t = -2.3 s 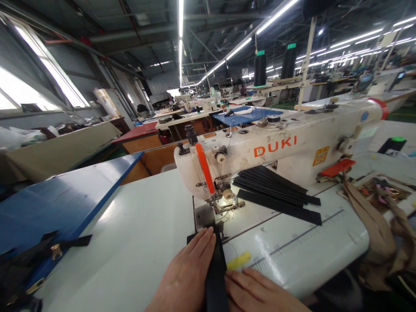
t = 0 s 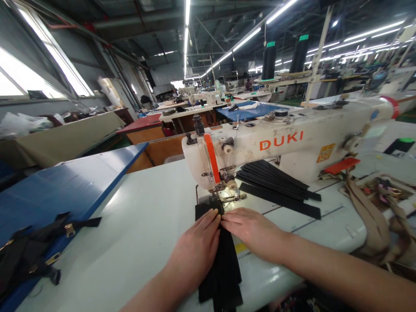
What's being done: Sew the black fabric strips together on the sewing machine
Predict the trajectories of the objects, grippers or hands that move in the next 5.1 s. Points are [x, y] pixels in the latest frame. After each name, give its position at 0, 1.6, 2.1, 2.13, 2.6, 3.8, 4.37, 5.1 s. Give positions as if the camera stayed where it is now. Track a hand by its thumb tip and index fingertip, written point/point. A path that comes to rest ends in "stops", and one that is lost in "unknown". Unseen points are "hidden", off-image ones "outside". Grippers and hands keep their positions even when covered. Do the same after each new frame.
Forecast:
black fabric zipper panel: [220, 252] [218, 247] [220, 243] [220, 243] [218, 241] [216, 253] [216, 241] [216, 242]
right hand: [231, 232]/[221, 229] [257, 294]/[242, 282] [262, 291]/[249, 284] [262, 291]/[248, 284] [254, 295]/[239, 276] [217, 279]/[219, 263] [222, 262]/[215, 255] [223, 264]/[215, 256]

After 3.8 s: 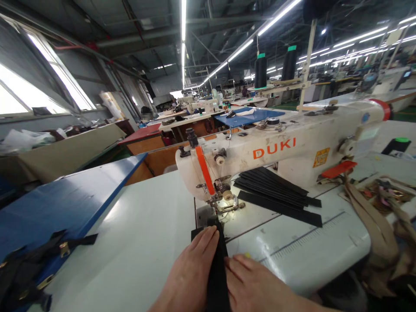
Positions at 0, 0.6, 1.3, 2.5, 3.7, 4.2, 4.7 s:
black fabric zipper panel: [215, 269] [215, 255] [216, 256] [217, 283] [218, 262] stops
left hand: [202, 268]/[220, 234] [204, 256]/[222, 229] [205, 259]/[221, 231] [213, 248]/[222, 235] [216, 227]/[220, 220] outside/[235, 278] outside
right hand: [217, 298]/[219, 279] [222, 278]/[215, 271] [223, 280]/[215, 272] [222, 263]/[221, 264] [222, 239]/[224, 241] [244, 263]/[235, 264] [257, 295]/[243, 296]

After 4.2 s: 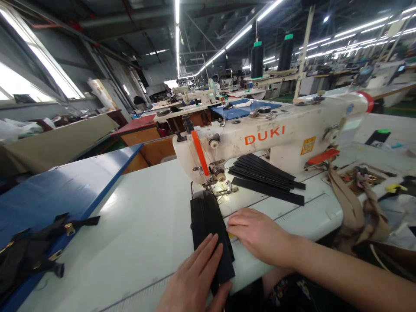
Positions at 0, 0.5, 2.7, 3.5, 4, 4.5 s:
black fabric zipper panel: [209, 236] [212, 234] [205, 218] [203, 197] [185, 213] [187, 244]
left hand: [225, 278]/[225, 246] [216, 288]/[232, 275] [215, 248]/[225, 244] [208, 204]/[210, 198] [197, 234]/[205, 223] [175, 247]/[205, 226]
right hand: [234, 236]/[227, 237] [243, 257]/[232, 259] [233, 250]/[233, 251] [219, 207]/[219, 208] [223, 207]/[221, 212] [225, 209]/[225, 215]

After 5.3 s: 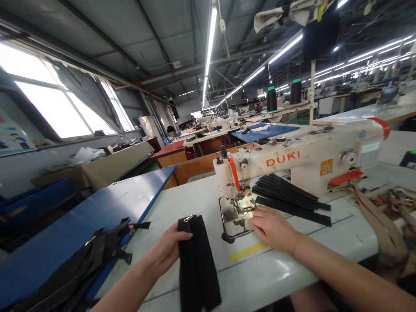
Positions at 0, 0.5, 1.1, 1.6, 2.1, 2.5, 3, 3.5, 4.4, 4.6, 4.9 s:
black fabric zipper panel: [197, 261] [211, 246] [214, 243] [215, 243] [216, 238] [220, 238] [219, 239] [212, 255] [212, 255] [213, 256] [223, 252]
black fabric strip: [293, 211] [293, 211] [293, 211] [293, 211] [293, 211] [289, 205] [293, 206] [256, 287] [219, 268] [217, 267] [226, 262]
left hand: [196, 236]/[196, 225] [213, 219]/[210, 207] [215, 212]/[215, 204] [218, 206]/[216, 203] [207, 201]/[204, 196] [219, 236]/[220, 225] [237, 271]/[243, 252] outside/[269, 302] [207, 250]/[218, 236] [206, 251]/[218, 233] [216, 249]/[227, 228]
right hand: [254, 223]/[256, 232] [231, 301]/[219, 268] [227, 294]/[220, 265] [226, 295]/[219, 265] [246, 262]/[238, 243] [333, 221]/[329, 225] [341, 215]/[326, 210] [236, 239]/[238, 250] [223, 293]/[216, 260] [224, 251]/[219, 242] [232, 246]/[228, 235]

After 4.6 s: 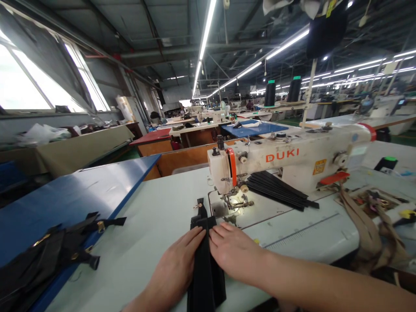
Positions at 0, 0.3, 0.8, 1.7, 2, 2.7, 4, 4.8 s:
black fabric zipper panel: [202, 257] [213, 253] [224, 245] [224, 234] [224, 232] [223, 234] [223, 241] [222, 250]
black fabric strip: [204, 268] [215, 262] [228, 253] [228, 240] [228, 237] [227, 240] [228, 247] [231, 257]
left hand: [193, 252]/[207, 232] [204, 250]/[218, 226] [215, 241]/[228, 224] [215, 236]/[234, 216] [217, 237]/[234, 215] [216, 237]/[234, 215] [216, 239]/[230, 223] [216, 238]/[230, 223]
right hand: [213, 252]/[208, 241] [223, 245]/[218, 234] [232, 269]/[221, 242] [226, 257]/[223, 242] [226, 258]/[223, 243] [226, 258]/[223, 242] [230, 257]/[225, 244] [237, 239]/[233, 238]

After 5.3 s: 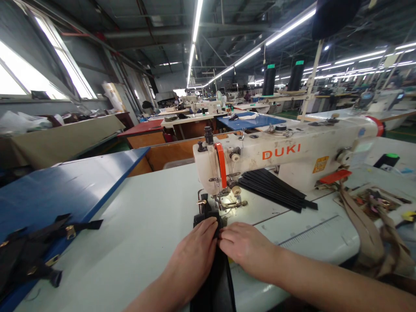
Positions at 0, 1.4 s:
black fabric zipper panel: [211, 262] [218, 253]
black fabric strip: [221, 270] [229, 254]
left hand: [211, 239]/[219, 226] [226, 261]/[232, 240]
right hand: [221, 250]/[222, 249] [235, 236]/[226, 235]

